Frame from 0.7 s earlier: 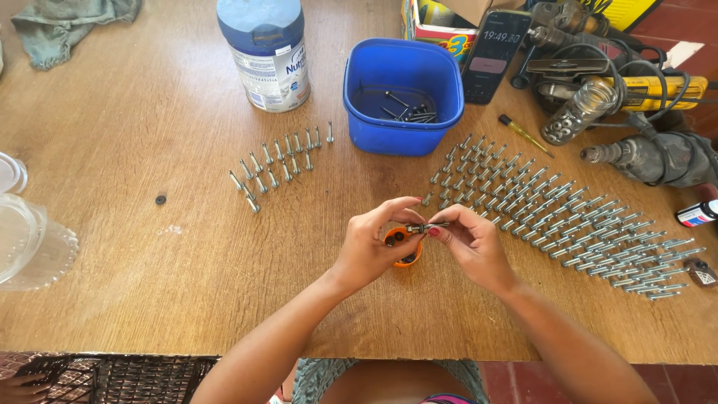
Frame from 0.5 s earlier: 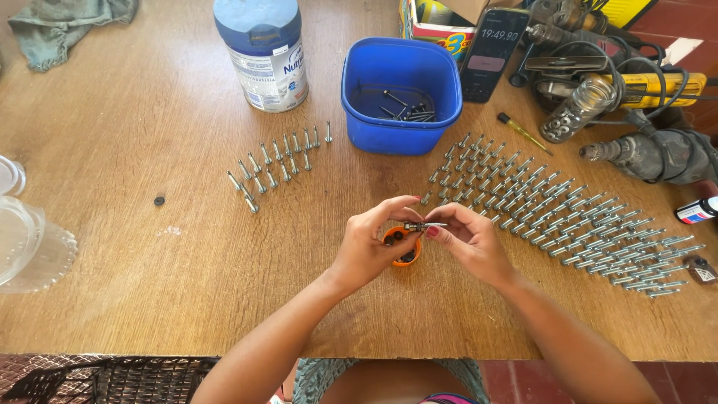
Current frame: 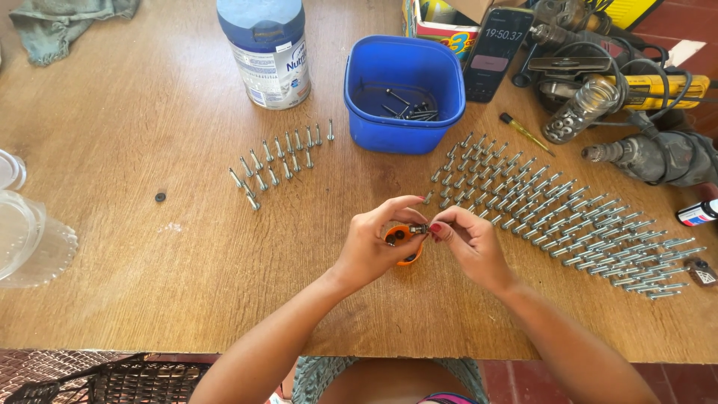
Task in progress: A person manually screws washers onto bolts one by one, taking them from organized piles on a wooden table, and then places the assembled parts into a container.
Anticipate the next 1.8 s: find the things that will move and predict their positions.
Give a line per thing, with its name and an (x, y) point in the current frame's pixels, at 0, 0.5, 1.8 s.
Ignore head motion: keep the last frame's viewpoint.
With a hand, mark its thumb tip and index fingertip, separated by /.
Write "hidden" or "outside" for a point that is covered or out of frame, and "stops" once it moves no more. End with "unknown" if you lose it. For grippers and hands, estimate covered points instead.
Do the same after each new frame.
right hand: (433, 222)/(429, 228) (442, 216)/(435, 243) (439, 216)/(433, 245)

